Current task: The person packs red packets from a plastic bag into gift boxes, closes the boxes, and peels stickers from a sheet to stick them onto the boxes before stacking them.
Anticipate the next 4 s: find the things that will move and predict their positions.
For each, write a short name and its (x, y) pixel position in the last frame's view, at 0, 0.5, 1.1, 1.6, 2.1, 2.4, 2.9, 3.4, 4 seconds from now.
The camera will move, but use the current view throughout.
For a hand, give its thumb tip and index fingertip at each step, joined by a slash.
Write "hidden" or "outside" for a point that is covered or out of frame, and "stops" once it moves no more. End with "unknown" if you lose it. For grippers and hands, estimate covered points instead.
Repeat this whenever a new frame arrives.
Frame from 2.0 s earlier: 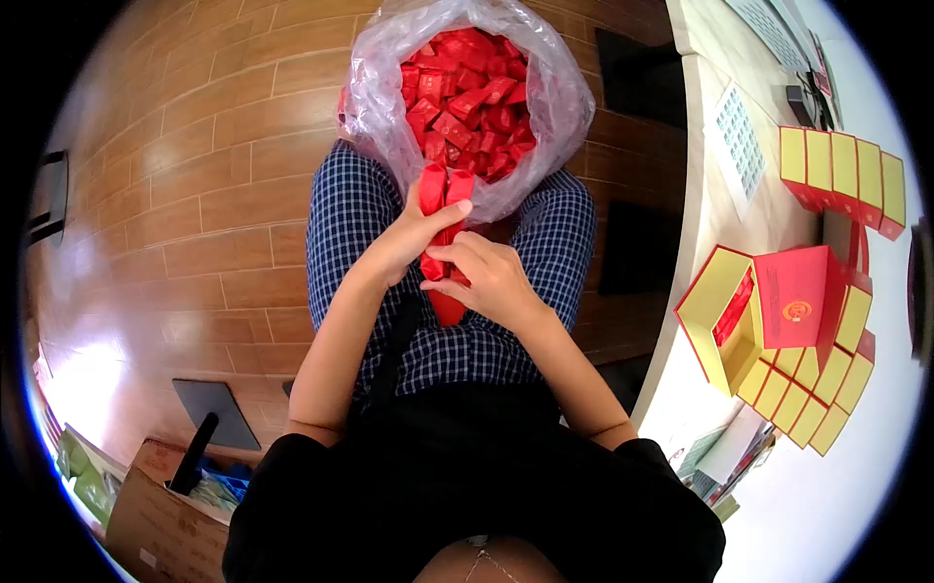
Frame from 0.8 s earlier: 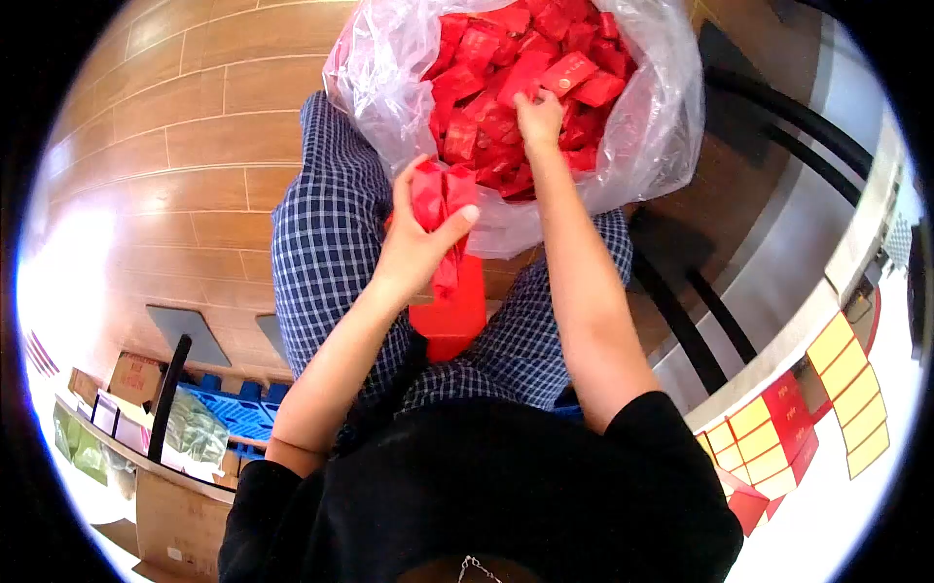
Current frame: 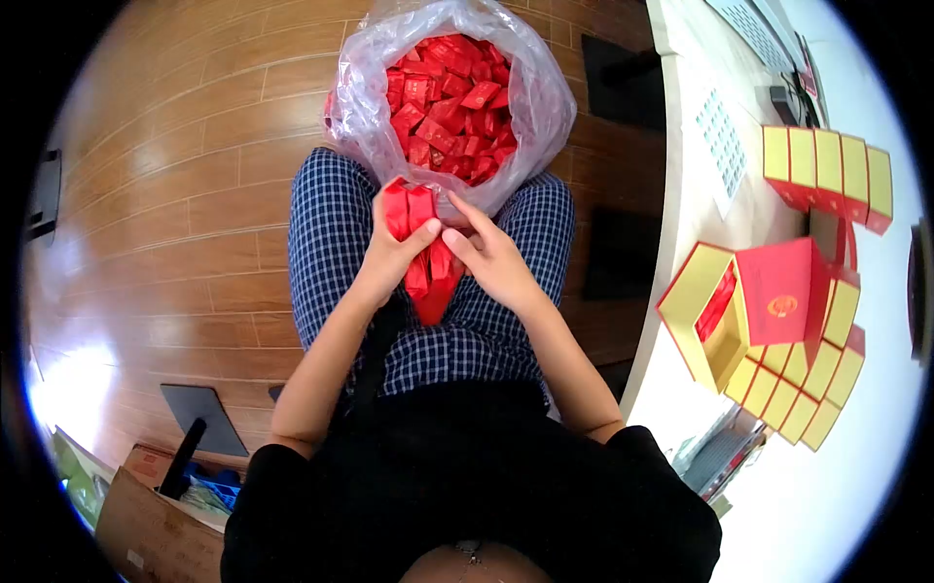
bunch of red packets: (420, 236) (422, 315) (471, 372) (579, 413) (769, 368) (754, 358) (756, 354) (741, 350) (759, 352)
left hand: (432, 216)/(399, 182) (419, 252)/(364, 215) (466, 305)/(414, 240) (508, 344)/(493, 276) (774, 360)/(781, 313) (753, 327)/(748, 295) (755, 315)/(747, 297) (735, 308)/(747, 297) (687, 383)/(719, 348)
right hand: (448, 235)/(449, 202) (457, 294)/(467, 258) (479, 308)/(483, 260) (535, 336)/(524, 291) (780, 354)/(776, 328) (759, 330)/(749, 308) (749, 328)/(742, 310) (737, 319)/(759, 307) (741, 322)/(730, 320)

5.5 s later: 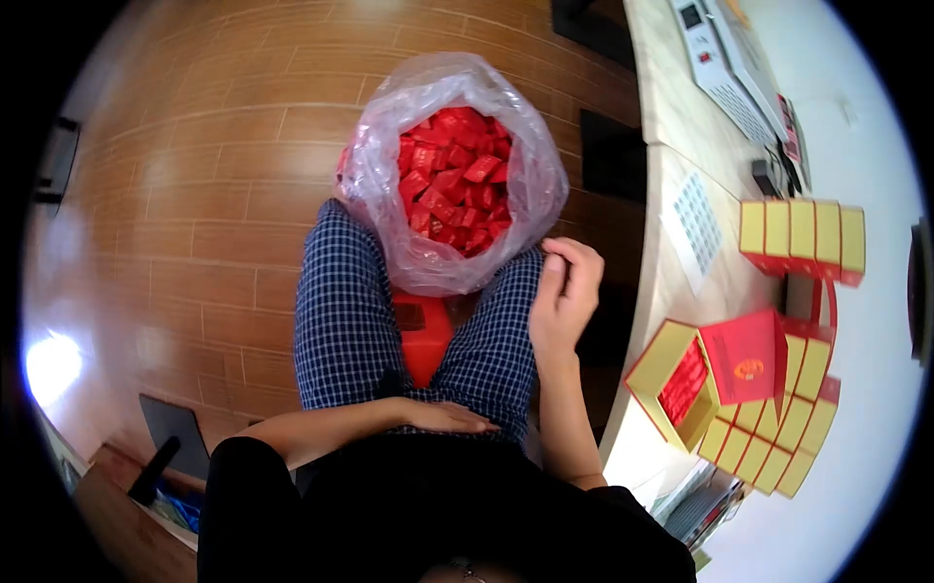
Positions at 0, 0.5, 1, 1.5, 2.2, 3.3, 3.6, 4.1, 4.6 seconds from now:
bunch of red packets: hidden hidden hidden (418, 206) (466, 161) (438, 216) (442, 236) (430, 240) (419, 285)
left hand: (484, 427)/(495, 428) (474, 227)/(478, 240) (452, 141)/(458, 142) (441, 136)/(448, 134) (462, 140)/(434, 118) (431, 207)/(424, 173) (439, 218)/(427, 183) (435, 229)/(424, 196) (436, 275)/(419, 244)
right hand: (554, 256)/(552, 247) (456, 168)/(456, 166) (394, 195)/(410, 173) (418, 189)/(426, 181) (477, 170)/(493, 162) (470, 236)/(453, 229) (456, 264)/(435, 261) (448, 255)/(460, 204) (429, 255)/(431, 240)

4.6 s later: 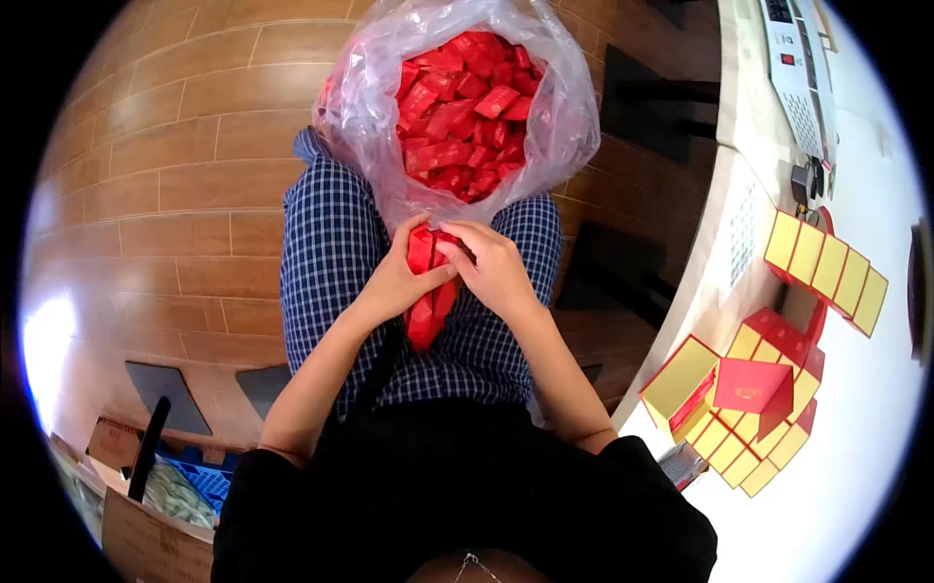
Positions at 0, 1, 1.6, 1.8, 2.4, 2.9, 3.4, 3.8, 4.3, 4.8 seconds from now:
bunch of red packets: (430, 280) (430, 217) (429, 238) (419, 283) (408, 369) (425, 408) (411, 373) (439, 393) (458, 384) (466, 384)
left hand: (452, 268)/(427, 217) (452, 192)/(422, 175) (432, 196)/(442, 191) (431, 240)/(432, 220) (437, 364)/(315, 325) (458, 406)/(325, 384) (420, 376)/(335, 317) (457, 359)/(410, 302) (489, 361)/(424, 292) (503, 373)/(426, 304)
right hand: (444, 247)/(447, 224) (413, 107)/(426, 106) (459, 240)/(444, 222) (453, 295)/(456, 267) (470, 386)/(484, 383) (482, 409)/(495, 408) (504, 415)/(516, 419) (490, 432)/(494, 434) (508, 417)/(515, 411) (500, 404)/(513, 403)

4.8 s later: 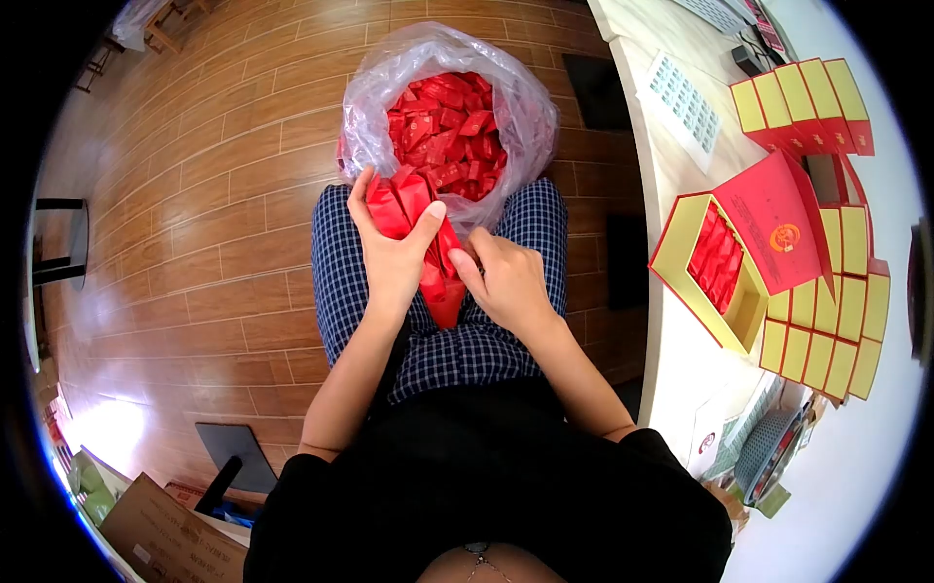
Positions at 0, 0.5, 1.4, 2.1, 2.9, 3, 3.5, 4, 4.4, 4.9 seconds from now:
bunch of red packets: (416, 230) (432, 269) (754, 302) (796, 315) (753, 309) (752, 310) (744, 284) (714, 273) hidden hidden
left hand: (438, 205)/(373, 171) (450, 240)/(415, 197) (751, 303)/(751, 236) (803, 291)/(787, 269) (749, 281)/(760, 265) (748, 279)/(760, 265) (712, 262)/(696, 207) (662, 226)/(645, 186) (435, 108)/(444, 103) (399, 67)/(398, 63)
right hand: (457, 252)/(476, 260) (481, 245)/(478, 230) (769, 292)/(770, 252) (801, 301)/(783, 284) (750, 288)/(758, 283) (747, 286)/(756, 285) (745, 264)/(739, 281) (752, 247)/(770, 251) (469, 120)/(469, 111) (387, 139)/(382, 132)

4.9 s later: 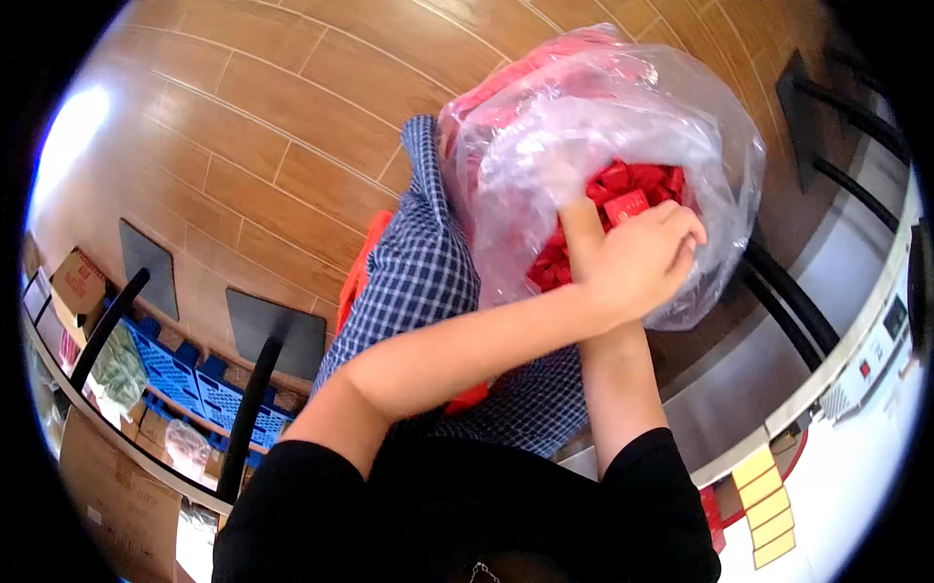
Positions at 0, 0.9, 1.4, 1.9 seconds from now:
left hand: (687, 247)/(694, 238) (671, 189)/(680, 187) (628, 131)/(643, 127) (670, 244)/(661, 209)
right hand: (542, 147)/(545, 128) (532, 158)/(530, 135) (541, 226)/(535, 202) (609, 290)/(617, 268)

